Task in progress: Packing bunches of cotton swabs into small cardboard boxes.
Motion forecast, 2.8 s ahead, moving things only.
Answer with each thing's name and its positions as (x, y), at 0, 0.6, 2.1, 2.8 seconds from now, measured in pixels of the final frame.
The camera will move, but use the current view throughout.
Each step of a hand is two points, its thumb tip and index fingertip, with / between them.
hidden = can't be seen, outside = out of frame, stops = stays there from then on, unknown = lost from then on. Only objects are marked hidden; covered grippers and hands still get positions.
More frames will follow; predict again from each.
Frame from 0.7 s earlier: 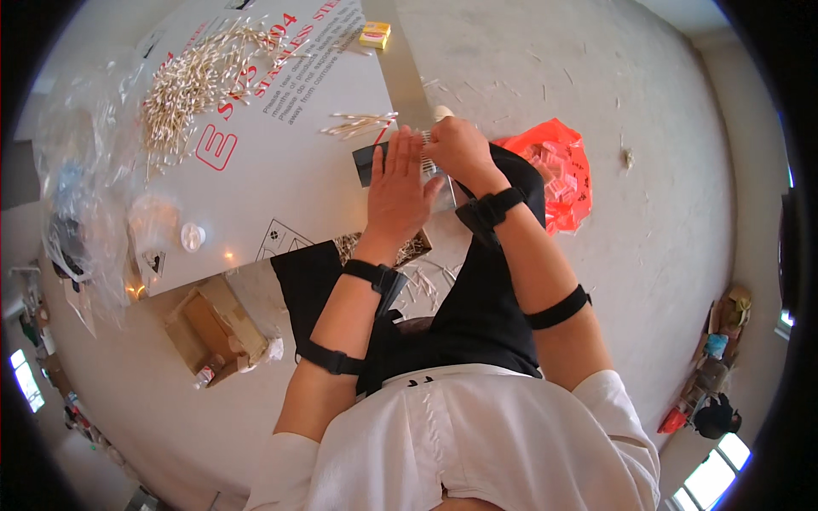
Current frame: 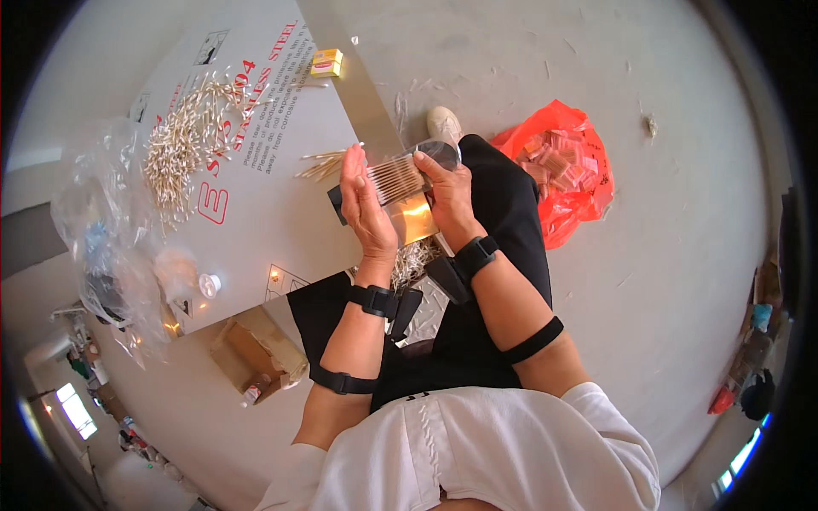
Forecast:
clear tray holding a row of cotton swabs: (400, 178) (407, 178) (381, 191) (381, 191)
small yellow cardboard box: (327, 64) (327, 64) (316, 90) (305, 99)
left hand: (360, 176)/(353, 146) (357, 152)/(344, 135) (305, 110)/(306, 77) (290, 116)/(290, 85)
right hand: (416, 155)/(420, 154) (420, 160)/(420, 160) (332, 89)/(328, 80) (495, 121)/(504, 131)

